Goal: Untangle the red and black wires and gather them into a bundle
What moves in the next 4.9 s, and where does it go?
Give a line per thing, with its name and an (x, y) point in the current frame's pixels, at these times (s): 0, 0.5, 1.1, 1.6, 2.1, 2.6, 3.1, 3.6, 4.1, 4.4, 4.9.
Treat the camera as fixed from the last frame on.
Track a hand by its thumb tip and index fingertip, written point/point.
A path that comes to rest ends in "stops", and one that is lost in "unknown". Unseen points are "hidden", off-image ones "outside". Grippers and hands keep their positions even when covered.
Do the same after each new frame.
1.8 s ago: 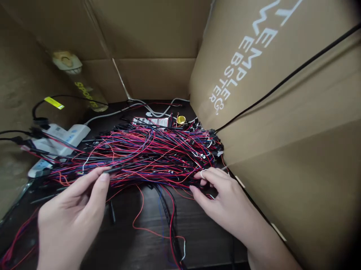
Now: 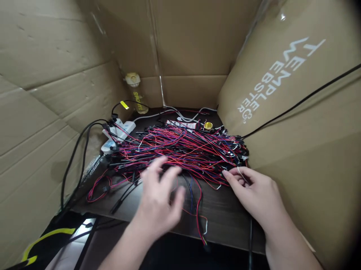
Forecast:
white rubber band: (241, 174) (306, 215) (261, 199) (260, 214) (210, 241) (116, 188) (102, 166) (100, 168) (97, 169) stops
red, black and blue wire harness with white tip: (195, 199) (209, 207) (234, 195) (222, 196) (218, 197) stops
left hand: (178, 188)/(181, 172) (222, 237)/(207, 210) (236, 203)/(235, 193) (212, 211)/(223, 208) (213, 264)/(213, 247) (121, 195)/(124, 193) (94, 168)/(93, 172) unknown
right hand: (223, 170)/(229, 175) (282, 209)/(277, 202) (252, 199)/(257, 208) (262, 234)/(245, 209) (215, 246)/(205, 257) (227, 229)/(227, 196) (225, 225)/(226, 203) (253, 181)/(252, 171) (210, 145)/(206, 146) (211, 152)/(204, 153) (195, 155)/(206, 137)

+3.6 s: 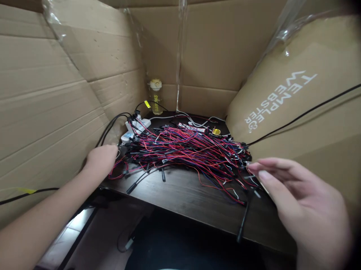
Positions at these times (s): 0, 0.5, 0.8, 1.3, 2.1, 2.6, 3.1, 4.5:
bundle of red, black and blue wires: hidden hidden hidden hidden hidden (219, 143) (221, 135) (230, 147)
right hand: (253, 169)/(252, 164) (217, 146)/(213, 147) (220, 148)/(213, 150) (203, 153)/(214, 140) (229, 152)/(228, 149) (228, 147)/(226, 145) (234, 132)/(230, 132) (257, 131)/(259, 125)

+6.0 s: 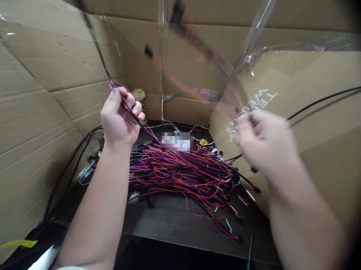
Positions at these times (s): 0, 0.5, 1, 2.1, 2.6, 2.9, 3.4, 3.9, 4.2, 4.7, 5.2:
bundle of red, black and blue wires: (231, 94) (237, 105) (244, 119) (184, 131) (183, 128) (185, 129) (186, 128) (187, 130) (189, 133) (185, 138) (186, 140)
wire harness with green-tipped connector: (129, 110) (155, 111) (183, 148) hidden hidden hidden hidden hidden hidden hidden hidden
left hand: (128, 87)/(130, 99) (158, 115)/(157, 123) (194, 147)/(186, 155) (188, 135)/(185, 136) (176, 126)/(172, 129) (176, 126)/(172, 128) (177, 126)/(175, 120) (176, 127)/(175, 111) (185, 135)/(185, 119) (193, 142)/(194, 128) (196, 144)/(200, 125)

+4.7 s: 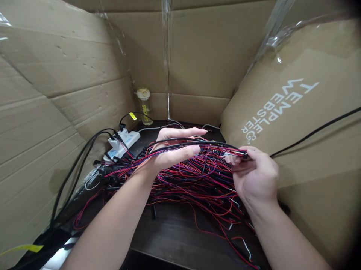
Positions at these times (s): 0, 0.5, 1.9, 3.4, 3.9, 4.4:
bundle of red, black and blue wires: (192, 143) (193, 146) (238, 104) (252, 166) (246, 166) (218, 152)
left hand: (201, 150)/(203, 132) (205, 153)/(209, 128) (201, 149)/(203, 147) unknown
right hand: (247, 150)/(239, 152) (253, 151)/(244, 153) (335, 110)/(303, 127) (349, 138)/(314, 142) (323, 135)/(305, 139) (286, 147)/(271, 144)

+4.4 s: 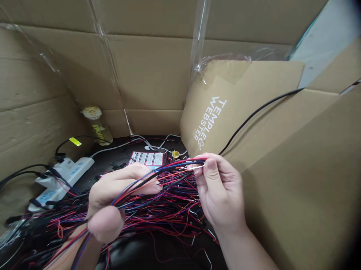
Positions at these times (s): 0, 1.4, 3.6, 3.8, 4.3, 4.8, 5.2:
bundle of red, black and blue wires: (155, 176) (148, 173) (127, 127) (146, 126) (151, 138) (151, 142) (151, 147)
red, black and blue wire harness with white tip: (184, 250) (184, 250) (184, 250) (184, 250) (184, 250) (184, 250) (192, 256)
right hand: (205, 160)/(196, 159) (199, 169)/(184, 174) (155, 118)/(164, 132) (166, 126)/(169, 132) (163, 133)/(166, 134) (177, 154)/(172, 158) outside/(222, 263)

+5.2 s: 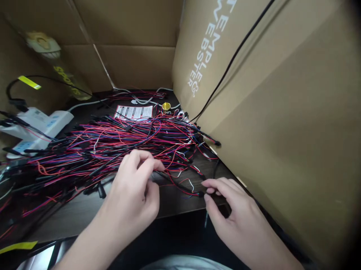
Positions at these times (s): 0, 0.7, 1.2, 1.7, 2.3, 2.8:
red, black and blue wire harness with white tip: (176, 184) (176, 189) (177, 195) (179, 195) (178, 189) (180, 181)
left hand: (148, 178)/(163, 169) (155, 184)/(163, 179) (154, 185)/(159, 178) (167, 178)/(173, 174) (163, 179)/(172, 180) (164, 177)/(175, 172)
right hand: (209, 194)/(202, 187) (200, 198)/(203, 198) (199, 204)/(201, 203) (199, 202)/(200, 202) (202, 193)/(202, 190) (202, 182)/(201, 180)

